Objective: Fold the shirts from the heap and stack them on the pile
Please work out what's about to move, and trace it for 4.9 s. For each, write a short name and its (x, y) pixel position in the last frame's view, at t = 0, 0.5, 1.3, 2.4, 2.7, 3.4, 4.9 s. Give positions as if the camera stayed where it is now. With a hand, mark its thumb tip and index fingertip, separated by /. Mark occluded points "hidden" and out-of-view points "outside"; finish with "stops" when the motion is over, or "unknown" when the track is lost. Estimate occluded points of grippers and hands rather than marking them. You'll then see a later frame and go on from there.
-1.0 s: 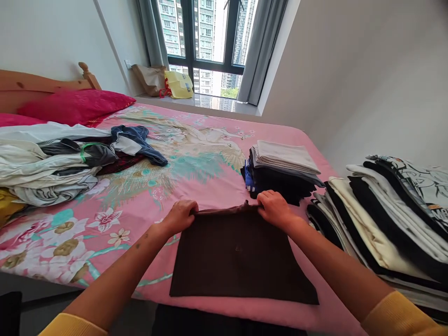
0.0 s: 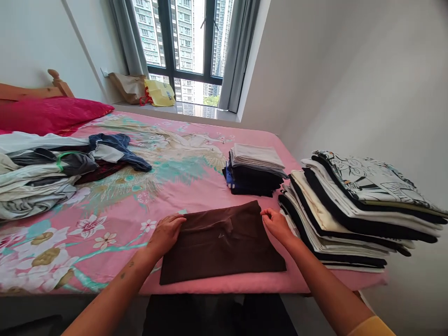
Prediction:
left hand: (183, 224)/(188, 221) (187, 226)/(191, 214) (196, 223)/(198, 213) (246, 235)/(251, 233) (192, 222)/(196, 216) (189, 232)/(191, 217) (185, 234)/(185, 219)
right hand: (265, 217)/(261, 216) (257, 201)/(258, 206) (257, 206)/(258, 213) (260, 199)/(259, 208) (263, 201)/(261, 201) (242, 215)/(246, 206) (260, 220)/(261, 211)

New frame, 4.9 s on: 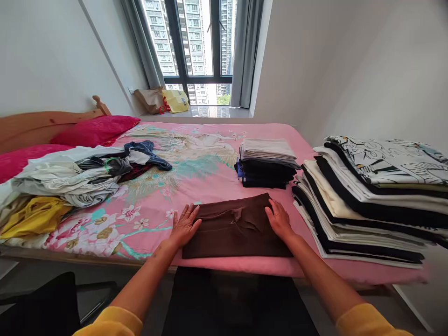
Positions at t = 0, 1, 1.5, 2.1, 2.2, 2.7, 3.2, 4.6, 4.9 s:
brown shirt: (234, 230) (236, 229) (236, 227) (246, 224) (256, 225) (271, 222) (272, 223) (266, 220) (262, 223)
left hand: (200, 220)/(199, 207) (188, 214)/(185, 225) (194, 214)/(191, 224) (219, 200)/(211, 205) (238, 196)/(228, 200) (270, 203)/(261, 205) unknown
right hand: (268, 208)/(269, 200) (298, 239)/(294, 232) (299, 238)/(294, 231) (302, 236)/(296, 230) (303, 236)/(296, 229) (305, 234)/(299, 228) (305, 234)/(299, 228) (304, 241)/(299, 242) (288, 241)/(283, 246)

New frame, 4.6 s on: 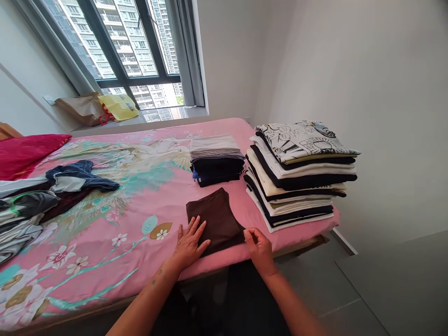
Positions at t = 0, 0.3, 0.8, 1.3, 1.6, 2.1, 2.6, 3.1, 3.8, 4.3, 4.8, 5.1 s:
brown shirt: (216, 220) (214, 223) (213, 223) (211, 223) (212, 224) (213, 221) (215, 227) (210, 221) (213, 223) (196, 234) (194, 242) (195, 242)
left hand: (207, 238)/(207, 221) (196, 209)/(199, 201) (195, 203)/(193, 204) (191, 205)/(191, 205) (193, 206)/(198, 202) (211, 238)/(211, 213) (226, 220)/(222, 203) (223, 250)/(225, 227) (202, 225)/(213, 222) (173, 257)/(178, 255) (165, 263)/(167, 254) (187, 256)/(177, 238)
right hand: (247, 230)/(245, 232) (234, 235)/(234, 240) (204, 248)/(205, 257) (193, 250)/(196, 264) (194, 256)/(193, 267) (213, 241)/(214, 223) (247, 252)/(246, 247) (234, 234)/(236, 238) unknown

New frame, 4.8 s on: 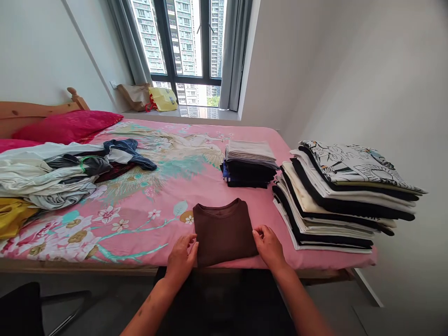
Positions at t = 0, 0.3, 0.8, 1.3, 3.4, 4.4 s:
brown shirt: (224, 232) (222, 233) (222, 234) (225, 234) (223, 234) (398, 120)
left hand: (198, 243)/(198, 235) (214, 243)/(206, 225) (209, 220)/(200, 208) (203, 222)/(199, 209) (208, 234)/(210, 232) (363, 112)/(358, 104)
right hand: (254, 231)/(253, 232) (234, 233)/(237, 219) (234, 218)/(240, 207) (250, 209)/(247, 204) (242, 230)/(243, 229) outside

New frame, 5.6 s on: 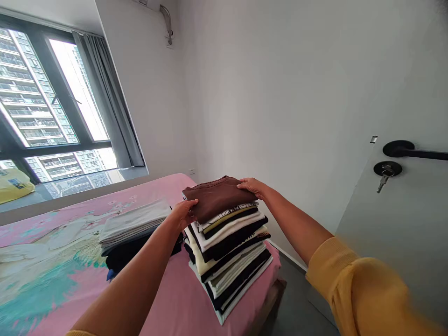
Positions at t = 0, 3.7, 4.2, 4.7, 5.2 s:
brown shirt: (218, 196) hidden hidden (228, 186) (228, 186)
right hand: (236, 185)/(235, 181) outside unknown

